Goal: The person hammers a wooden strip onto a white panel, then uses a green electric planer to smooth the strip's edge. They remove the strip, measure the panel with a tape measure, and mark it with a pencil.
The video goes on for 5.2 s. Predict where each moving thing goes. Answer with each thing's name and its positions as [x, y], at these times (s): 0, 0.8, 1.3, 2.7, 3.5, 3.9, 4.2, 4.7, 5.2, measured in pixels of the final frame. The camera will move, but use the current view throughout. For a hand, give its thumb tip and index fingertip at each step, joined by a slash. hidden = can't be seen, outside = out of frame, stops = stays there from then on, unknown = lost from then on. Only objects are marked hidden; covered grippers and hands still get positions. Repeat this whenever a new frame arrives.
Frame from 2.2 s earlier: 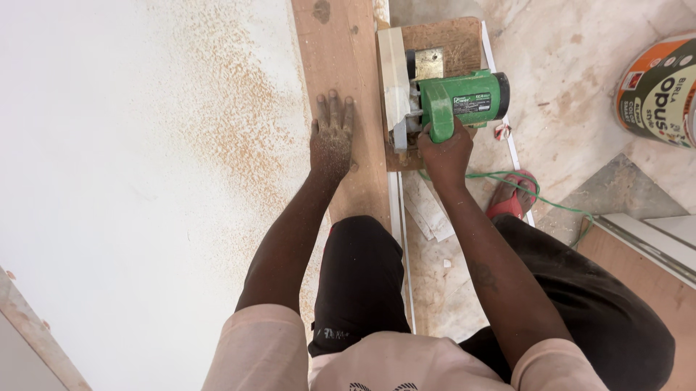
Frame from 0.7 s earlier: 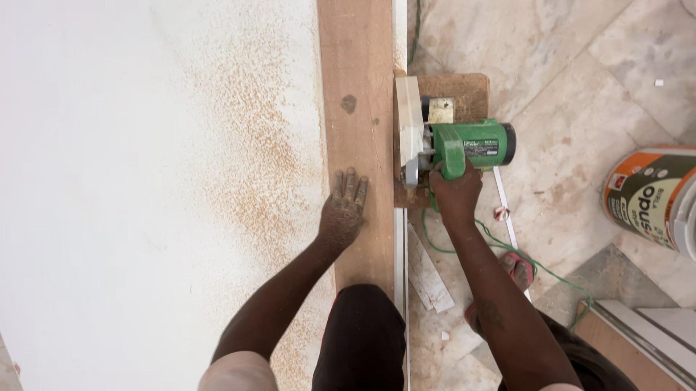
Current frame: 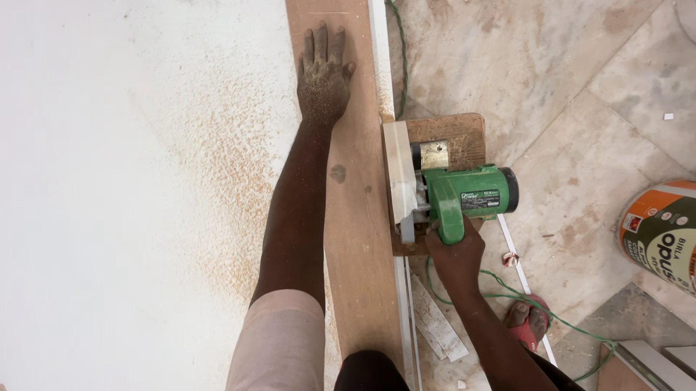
green electric saw with wooden base: [448, 190] [446, 149] [443, 119] [431, 42] [442, 2] outside outside outside outside
left hand: [354, 65]/[338, 30] [350, 26]/outside [351, 27]/outside [351, 30]/outside [334, 9]/outside outside outside outside outside
right hand: [431, 231]/[436, 224] [426, 196]/[433, 191] [427, 163]/[432, 158] [423, 90]/[427, 84] [422, 51]/[425, 42] [419, 28]/[425, 23] [414, 15]/[423, 10] outside outside

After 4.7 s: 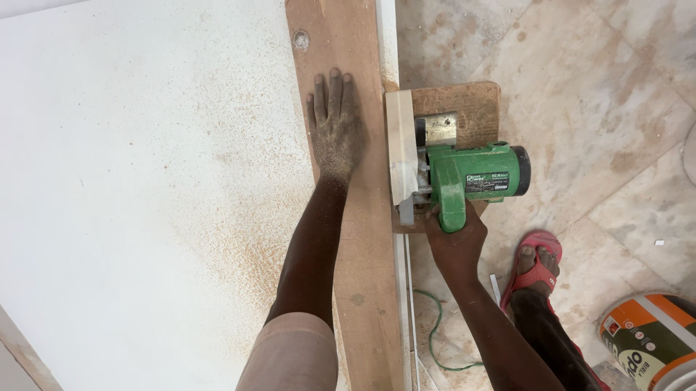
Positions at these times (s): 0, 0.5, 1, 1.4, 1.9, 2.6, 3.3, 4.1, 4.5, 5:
green electric saw with wooden base: [455, 168] [452, 143] [452, 124] [452, 101] [453, 74] [453, 42] [452, 11] outside outside outside
right hand: [430, 213]/[438, 208] [432, 191]/[437, 184] [432, 172]/[436, 164] [433, 149]/[435, 141] [430, 117]/[437, 110] [428, 83]/[436, 75] [428, 51]/[435, 44] [426, 8]/outside outside outside

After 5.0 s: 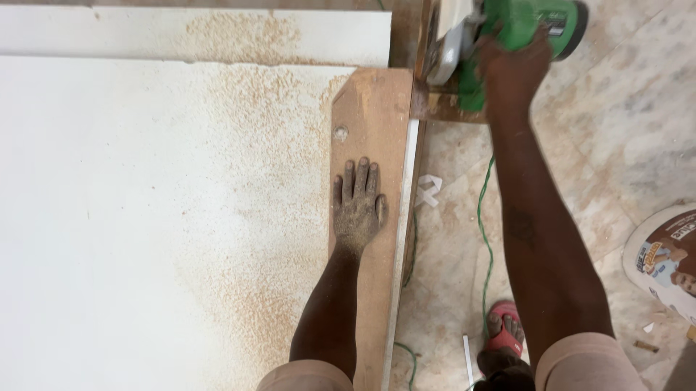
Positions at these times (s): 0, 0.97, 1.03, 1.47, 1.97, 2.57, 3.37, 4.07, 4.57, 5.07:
green electric saw with wooden base: [495, 38] [573, 203] [575, 201] [581, 195] [570, 222] [557, 246] [536, 242] [536, 242] hidden hidden
long thin wooden strip: [416, 163] [416, 163] [416, 163] [416, 163] [416, 163] [401, 261] outside outside outside outside
right hand: [490, 40]/[501, 27] [606, 235]/[606, 228] [612, 235]/[611, 229] [621, 227]/[611, 224] [596, 247]/[587, 242] [544, 265]/[537, 269] outside unknown

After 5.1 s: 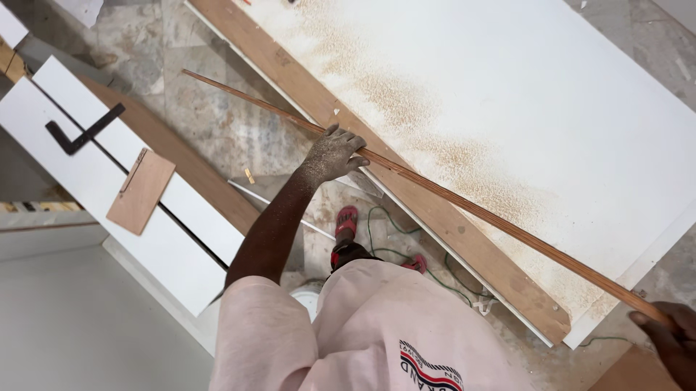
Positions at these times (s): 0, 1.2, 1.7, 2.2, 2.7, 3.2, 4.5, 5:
long thin wooden strip: [419, 179] outside [367, 17] [410, 83] [345, 148] [249, 183] [222, 157] [222, 157]
left hand: [371, 165]/[363, 141] outside outside [391, 53]/[342, 3] [343, 261]/[333, 255] [286, 242]/[284, 248] outside outside
right hand: [612, 309]/[626, 307] [432, 83]/[445, 64] [406, 91]/[418, 74] [385, 101]/[391, 97] [341, 128]/[343, 107] [356, 168]/[359, 158] [216, 28]/[221, 40] outside

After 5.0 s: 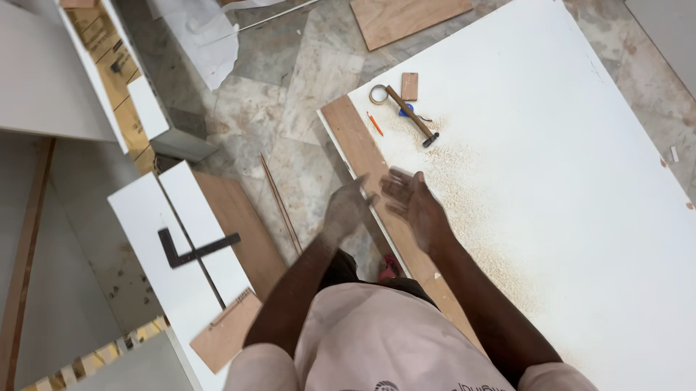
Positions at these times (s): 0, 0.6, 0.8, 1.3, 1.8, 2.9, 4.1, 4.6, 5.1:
wooden-handled hammer: [412, 115] [412, 115] [412, 115] [412, 115] [406, 111] [298, 153] [294, 146] stops
orange pencil: [375, 124] [375, 124] [375, 124] [375, 124] [375, 124] [397, 118] [404, 108] stops
left hand: [377, 197]/[367, 180] [327, 61]/[336, 71] [315, 27]/[315, 34] [350, 17]/[354, 18] [356, 51]/[365, 57] [388, 109]/[390, 113] [351, 109]/[358, 112] [353, 107]/[357, 111] [347, 57]/[336, 68]
right hand: [418, 177]/[395, 169] [371, 130]/[381, 135] [376, 132]/[378, 138] [384, 93]/[382, 101] [396, 93]/[393, 109] [284, 126]/[281, 130] [317, 106]/[320, 111] [320, 106]/[320, 110] [331, 99]/[331, 112]

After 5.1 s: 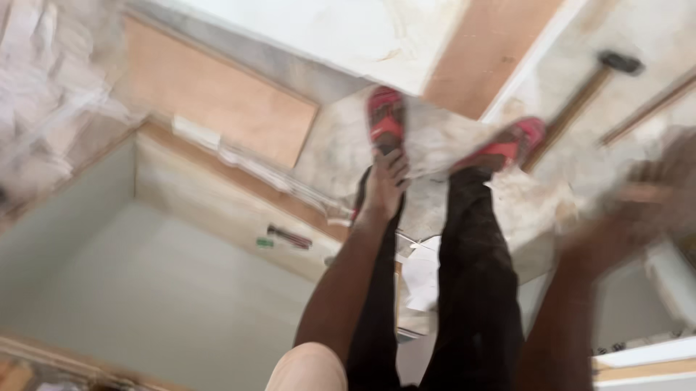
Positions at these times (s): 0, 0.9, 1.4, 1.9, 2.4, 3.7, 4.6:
green-handled screwdriver: [272, 243] [272, 243] [272, 243] [282, 242] [282, 174] [530, 149] [529, 133]
left hand: [374, 153]/[398, 149] [370, 313]/[381, 287] [299, 270]/[302, 269] [304, 243]/[306, 249] [292, 226]/[291, 224] [442, 105]/[431, 64] [436, 97]/[433, 60]
right hand: [556, 181]/[579, 146] [394, 340]/[395, 304] [388, 240]/[396, 226] [364, 178]/[364, 164] [488, 199]/[494, 205] [551, 177]/[549, 163] [540, 152]/[545, 141]

